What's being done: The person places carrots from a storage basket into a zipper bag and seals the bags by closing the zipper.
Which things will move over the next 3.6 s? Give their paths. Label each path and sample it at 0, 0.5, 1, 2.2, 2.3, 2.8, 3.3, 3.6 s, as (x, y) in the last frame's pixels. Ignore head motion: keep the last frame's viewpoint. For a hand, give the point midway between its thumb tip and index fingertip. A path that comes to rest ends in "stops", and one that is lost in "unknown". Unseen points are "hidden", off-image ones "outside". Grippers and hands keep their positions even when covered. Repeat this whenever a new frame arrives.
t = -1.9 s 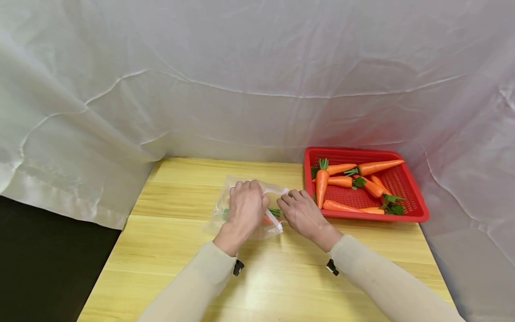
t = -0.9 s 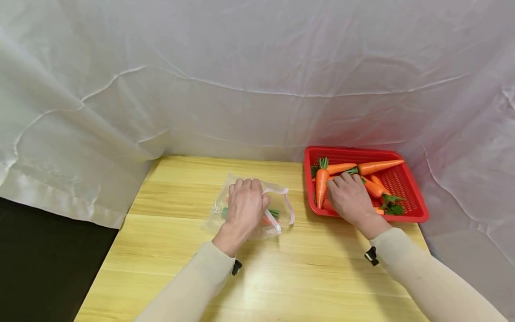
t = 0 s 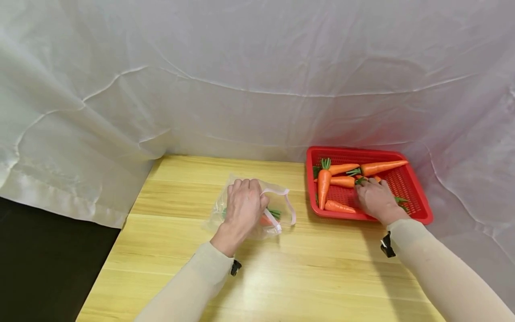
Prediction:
orange carrot with broad leaves: (340, 207) (339, 207) (340, 207) (350, 194) (352, 194) (362, 190) (358, 185) (347, 185)
right hand: (356, 195) (352, 206) (350, 209) (361, 195) (363, 194) (375, 191) (372, 188) (361, 189)

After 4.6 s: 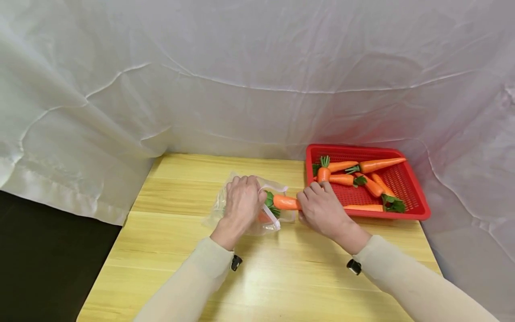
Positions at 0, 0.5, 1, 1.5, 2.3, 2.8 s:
orange carrot with broad leaves: (291, 203) (273, 202) (266, 195) hidden hidden (258, 198)
left hand: (260, 193) (262, 193) (262, 194) (262, 191) (261, 190) (251, 185)
right hand: (304, 204) (283, 203) (277, 196) (270, 202) (275, 198) (304, 192)

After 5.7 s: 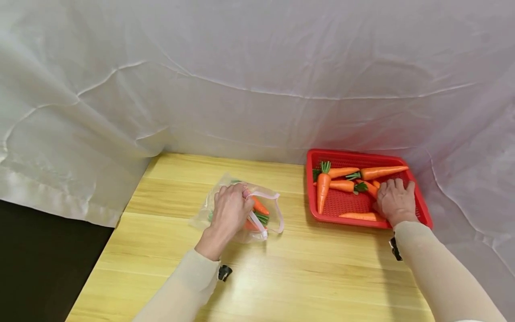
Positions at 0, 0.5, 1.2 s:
right hand: (382, 197) (395, 195) (389, 191)

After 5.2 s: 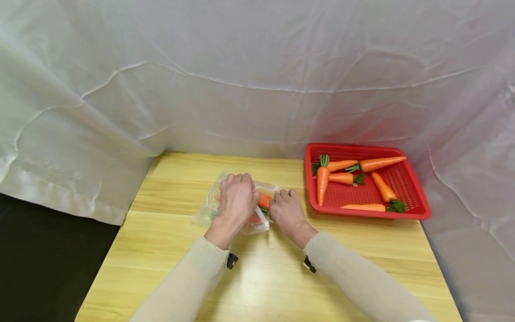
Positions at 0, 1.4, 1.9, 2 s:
right hand: (277, 210) (281, 202) (317, 187) (325, 182)

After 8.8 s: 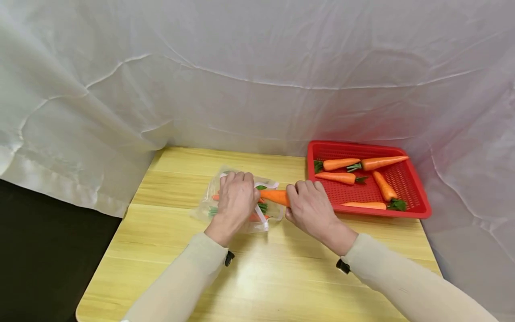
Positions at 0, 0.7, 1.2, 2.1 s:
orange carrot with green stalks: (275, 196) (262, 189) (258, 189) (256, 189)
right hand: (293, 200) (268, 190) (270, 192) (296, 199)

